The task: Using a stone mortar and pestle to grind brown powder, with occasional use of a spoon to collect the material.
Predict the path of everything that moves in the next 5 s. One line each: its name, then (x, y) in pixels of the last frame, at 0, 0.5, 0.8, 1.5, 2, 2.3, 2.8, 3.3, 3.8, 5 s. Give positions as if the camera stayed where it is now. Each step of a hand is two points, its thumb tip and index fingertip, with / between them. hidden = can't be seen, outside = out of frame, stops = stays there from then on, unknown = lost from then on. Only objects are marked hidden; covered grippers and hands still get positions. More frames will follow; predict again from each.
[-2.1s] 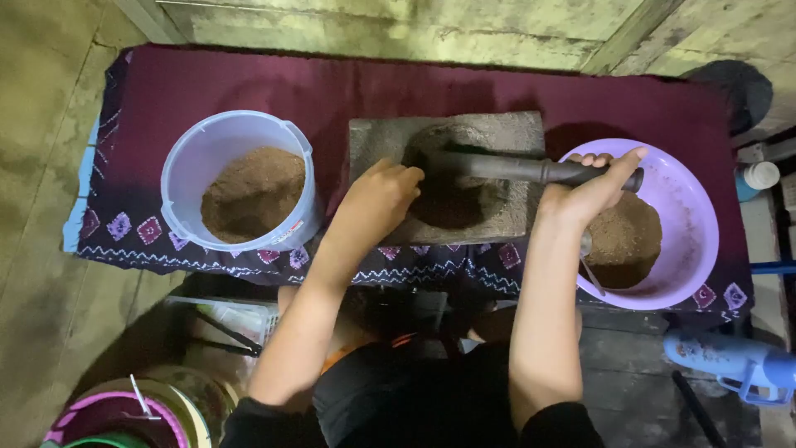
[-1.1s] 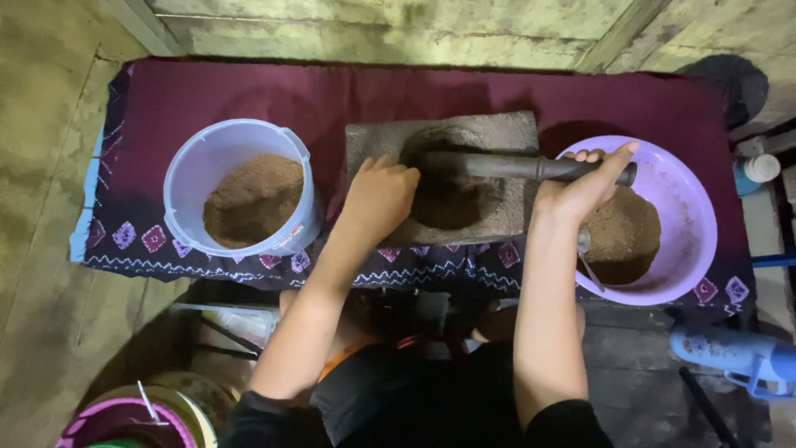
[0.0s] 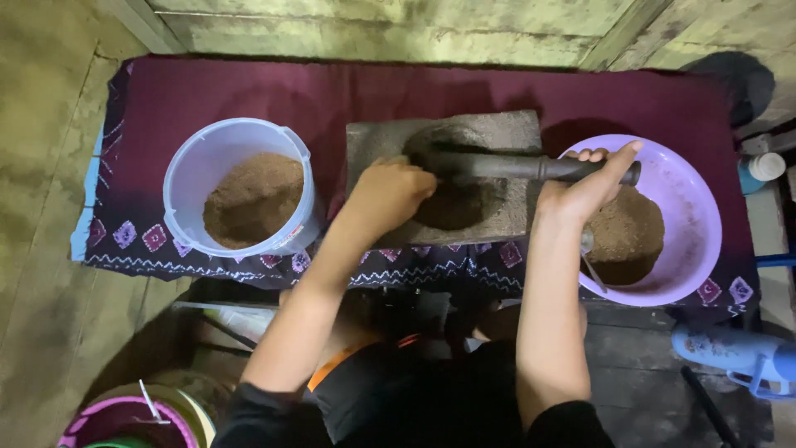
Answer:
left hand: (427, 190)/(434, 191) (412, 199)/(418, 193) (428, 210)/(428, 209) (436, 192)/(434, 194) (448, 196)/(447, 189) (418, 185)/(422, 175) (451, 206)/(454, 203) (440, 195)/(446, 196) (449, 203)/(450, 200) (438, 220)/(436, 225)

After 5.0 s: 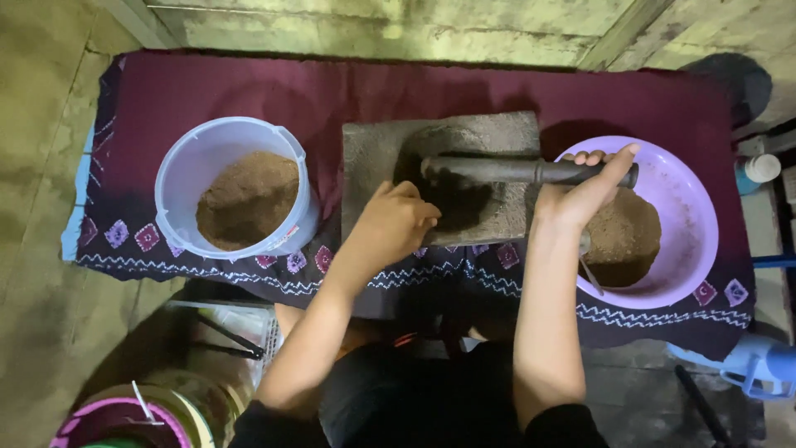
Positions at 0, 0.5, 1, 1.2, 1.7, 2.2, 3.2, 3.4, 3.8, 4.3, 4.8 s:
dark stone pestle: (530, 172) (531, 171) (530, 172) (532, 172) (530, 172) (529, 171) (523, 178) (543, 190) (512, 205) (494, 213) (491, 219)
left hand: (436, 220)/(433, 225) (416, 203)/(414, 205) (424, 205)/(423, 207) (426, 205)/(426, 206) (416, 184)/(418, 183) (423, 192)/(422, 193) (410, 168)/(403, 172) stops
right hand: (632, 144)/(606, 163) (634, 146)/(607, 163) (634, 148)/(607, 165) (634, 147)/(607, 164) (641, 151)/(608, 166) (647, 154)/(610, 167) (650, 165)/(607, 180) (679, 187)/(633, 199) (546, 197)/(551, 208) (492, 211)/(513, 221) (495, 216)/(519, 231)

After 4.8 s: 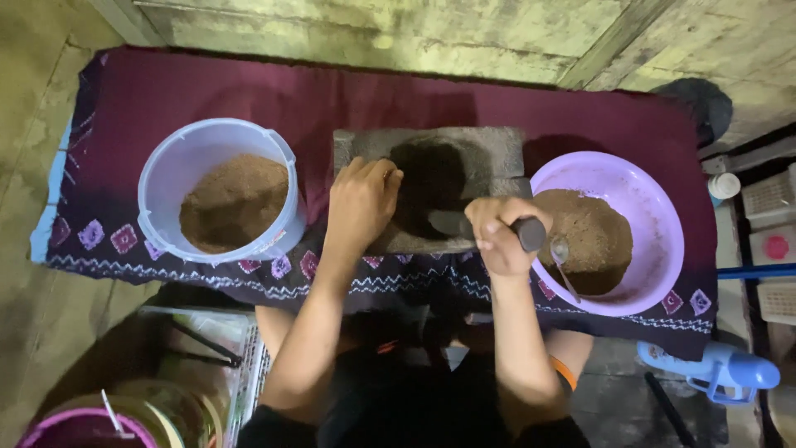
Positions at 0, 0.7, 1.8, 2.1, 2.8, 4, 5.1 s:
dark stone pestle: (479, 227) (477, 232) (479, 222) (492, 225) (497, 224) (509, 223) (513, 224)
left hand: (399, 174)/(394, 178) (398, 172)/(394, 174) (403, 180)/(400, 180) (403, 179)/(398, 182) (405, 187)/(399, 193) (419, 196)/(421, 196) (419, 189)/(418, 190)
right hand: (483, 223)/(505, 239) (474, 229)/(486, 248) (475, 218)/(496, 237) (497, 222)/(510, 233) (514, 228)/(532, 235) (548, 227)/(569, 231) (557, 228)/(570, 235)

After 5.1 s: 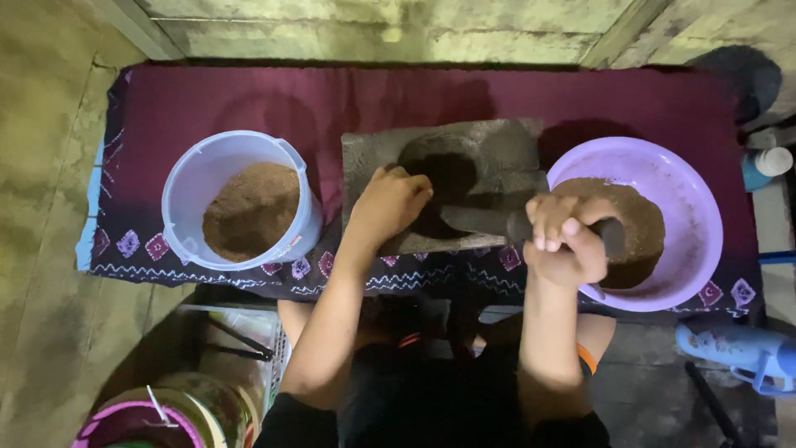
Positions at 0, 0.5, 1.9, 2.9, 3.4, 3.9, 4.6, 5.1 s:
dark stone pestle: (522, 227) (507, 228) (512, 222) (509, 221) (499, 212) (507, 212) (503, 210) (497, 214)
left hand: (428, 191)/(428, 192) (414, 172)/(409, 177) (426, 197)/(424, 198) (424, 190)/(421, 194) (418, 175)/(415, 177) (418, 173)/(414, 179) (419, 171)/(414, 180) (423, 181)/(417, 186)
right hand: (568, 230)/(583, 236) (528, 235)/(554, 242) (538, 221)/(562, 224) (528, 218)/(550, 227) (506, 207)/(532, 221) (522, 204)/(548, 212) (509, 205)/(528, 217) (492, 197)/(508, 211)

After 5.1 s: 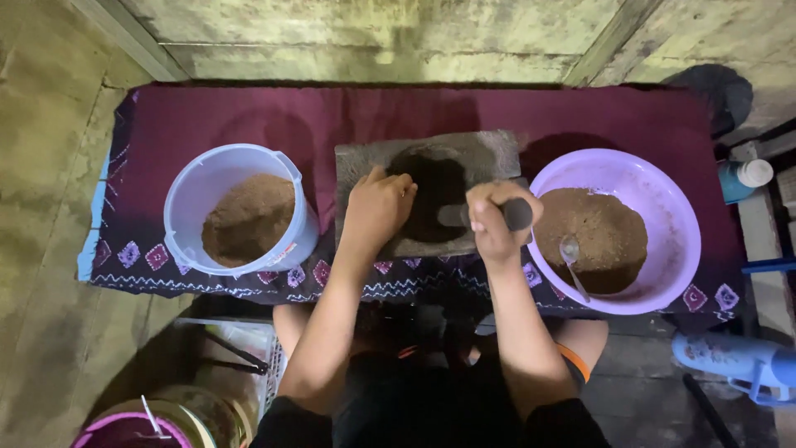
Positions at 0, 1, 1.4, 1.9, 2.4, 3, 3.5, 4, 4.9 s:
dark stone pestle: (478, 215) (499, 226) (489, 227) (482, 217) (465, 216) (479, 216) (476, 218) (510, 228) (497, 219)
left hand: (411, 188)/(406, 193) (405, 177)/(398, 186) (407, 191)/(408, 192) (398, 181)/(397, 181) (404, 189)/(403, 190) (405, 182)/(404, 185) (402, 185)/(406, 173) (409, 190)/(413, 186) (410, 201)/(416, 200)
right hand: (472, 200)/(487, 211) (517, 231)/(542, 240) (492, 225)/(509, 231) (480, 212)/(506, 225) (455, 201)/(478, 218) (489, 210)/(508, 224) (474, 206)/(497, 224) (546, 220)/(561, 236) (523, 201)/(517, 218)

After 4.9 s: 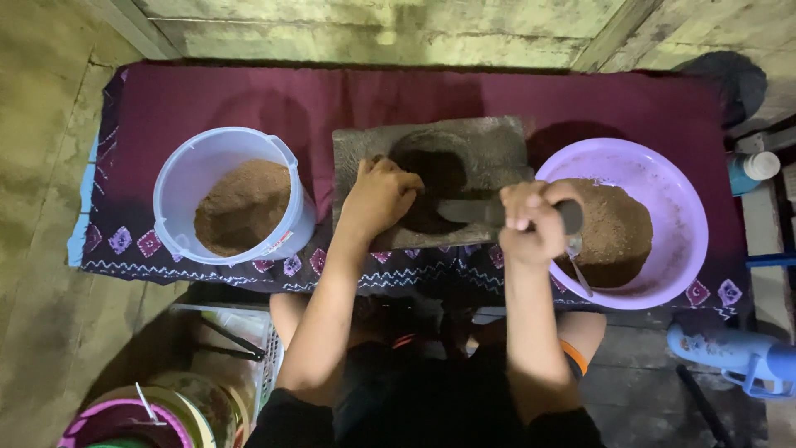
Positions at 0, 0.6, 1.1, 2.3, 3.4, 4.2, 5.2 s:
dark stone pestle: (502, 213) (492, 212) (482, 215) (508, 213) (510, 216) (483, 204) (484, 201)
left hand: (411, 191)/(417, 190) (397, 170)/(402, 168) (408, 193)/(414, 188) (418, 182)/(419, 179) (417, 186)/(414, 186) (408, 181)/(408, 178) (402, 176)/(405, 178)
right hand: (530, 194)/(524, 212) (508, 207)/(524, 226) (475, 208)/(495, 207) (534, 222)/(562, 225) (531, 218)/(557, 230) (488, 208)/(507, 213) (477, 190)/(494, 189)

